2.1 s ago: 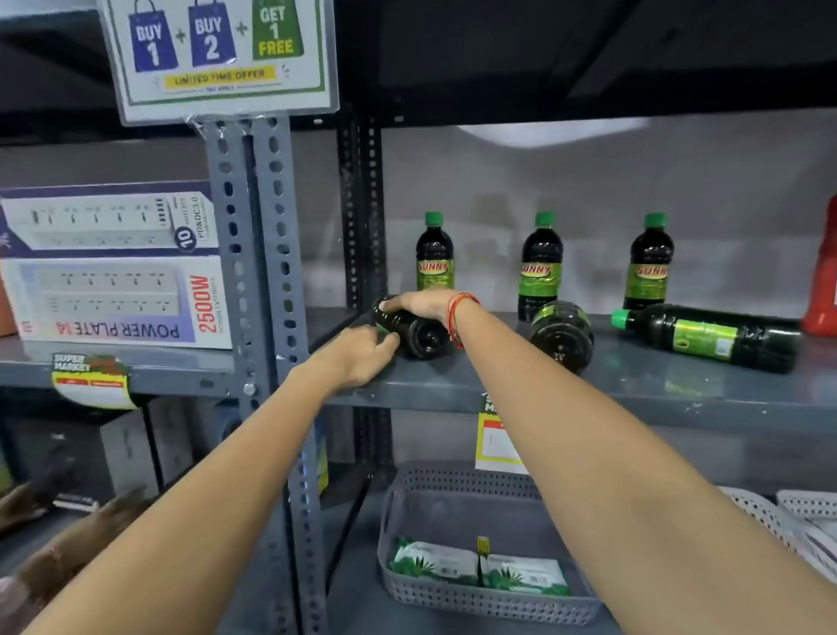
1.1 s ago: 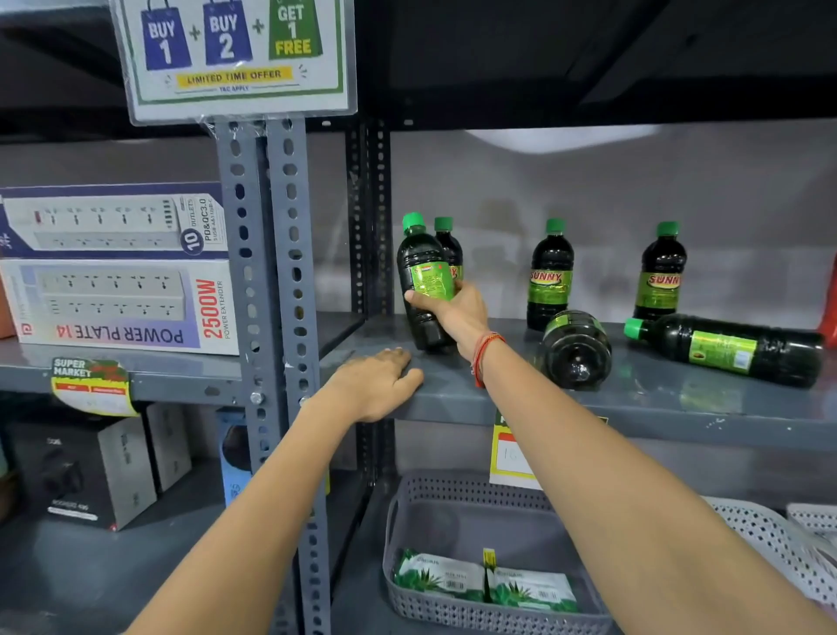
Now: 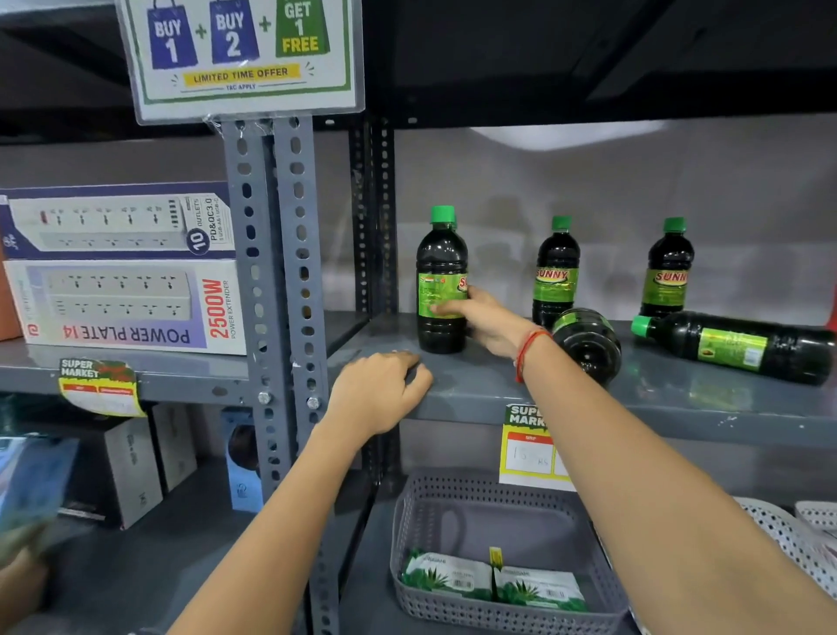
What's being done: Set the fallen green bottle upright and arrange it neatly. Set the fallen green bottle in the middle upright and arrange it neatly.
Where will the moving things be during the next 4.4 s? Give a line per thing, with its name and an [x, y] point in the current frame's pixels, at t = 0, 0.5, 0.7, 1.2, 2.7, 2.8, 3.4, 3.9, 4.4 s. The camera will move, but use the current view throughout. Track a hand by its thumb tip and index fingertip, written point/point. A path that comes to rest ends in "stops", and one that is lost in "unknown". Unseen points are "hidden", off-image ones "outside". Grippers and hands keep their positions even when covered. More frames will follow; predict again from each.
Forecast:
dark Sunny bottle with green cap: [585, 343] [585, 343] [585, 343] [585, 343] [585, 343] [585, 343] [573, 350] [579, 286] [573, 288]
left hand: [425, 364]/[416, 359] [425, 370]/[417, 362] [427, 364]/[419, 363] [425, 364]/[420, 356] [405, 356]/[400, 349] [435, 354]/[427, 337] [557, 376]/[541, 384] [559, 374]/[545, 360] [552, 374]/[545, 356]
right hand: [427, 314]/[436, 295] [432, 320]/[429, 303] [421, 321]/[436, 297] [414, 322]/[429, 298] [437, 314]/[469, 303] [485, 277]/[505, 276] [554, 323]/[573, 331] [563, 265]/[584, 257] [563, 309]/[578, 281]

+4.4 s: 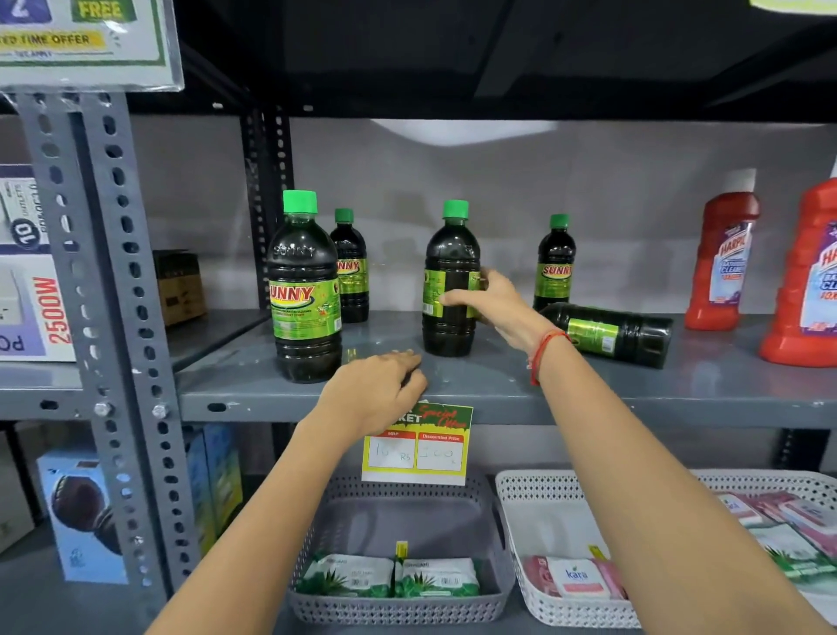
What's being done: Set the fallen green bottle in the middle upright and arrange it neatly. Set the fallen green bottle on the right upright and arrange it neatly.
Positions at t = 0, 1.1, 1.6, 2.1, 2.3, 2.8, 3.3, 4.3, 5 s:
dark Sunny bottle with green cap: [451, 281] [450, 281] [454, 282] [465, 289] [471, 292] stops
dark Sunny bottle with green cap: [603, 335] [603, 335] [603, 335] [603, 335] [603, 335] [603, 335] [596, 334] [602, 286] [602, 287]
left hand: [419, 368]/[422, 350] [422, 371]/[421, 355] [422, 368]/[422, 351] [419, 368]/[420, 357] [419, 366]/[421, 352] [445, 354]/[434, 366] [603, 360]/[575, 356] [635, 409]/[568, 371] [635, 408]/[570, 390]
right hand: [438, 303]/[458, 275] [428, 326]/[455, 303] [418, 335]/[433, 311] [426, 347]/[447, 321] [429, 354]/[453, 325] [483, 329]/[510, 300] [577, 335]/[600, 316] [573, 292]/[585, 285] [578, 311]/[606, 291]

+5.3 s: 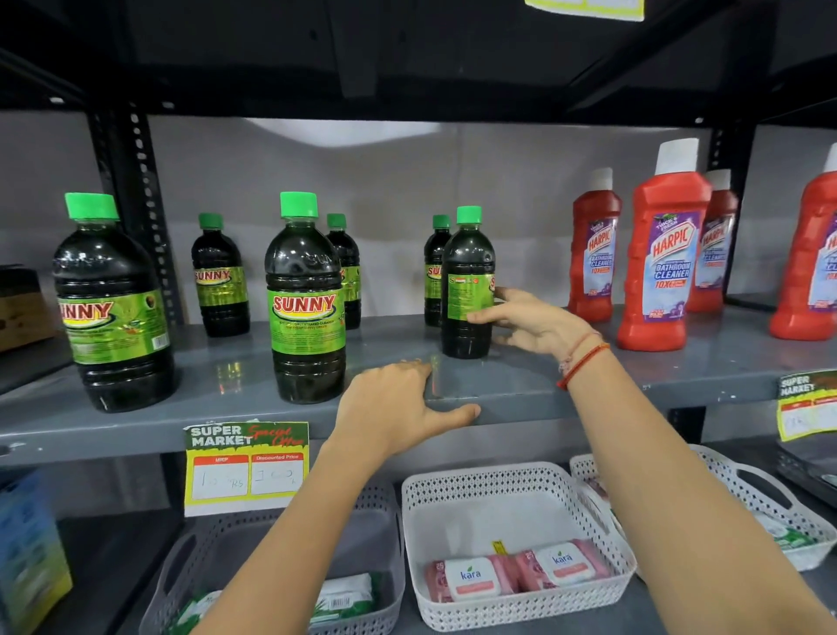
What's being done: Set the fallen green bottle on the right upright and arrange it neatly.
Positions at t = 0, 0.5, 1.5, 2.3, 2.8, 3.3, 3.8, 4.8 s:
dark Sunny bottle with green cap: [467, 285] [461, 285] [495, 296] [489, 296] [496, 296] stops
left hand: [477, 405]/[427, 387] [477, 405]/[425, 394] [472, 366]/[457, 342] [481, 351]/[489, 320] [489, 350]/[493, 320] [345, 334]/[342, 316] [301, 384]/[291, 322] [110, 393]/[122, 336]
right hand: [463, 323]/[462, 301] [437, 340]/[448, 314] [472, 352]/[488, 330] [497, 363]/[492, 325] [510, 361]/[504, 324] [475, 345]/[495, 319] [313, 366]/[330, 334] [86, 365]/[147, 326]

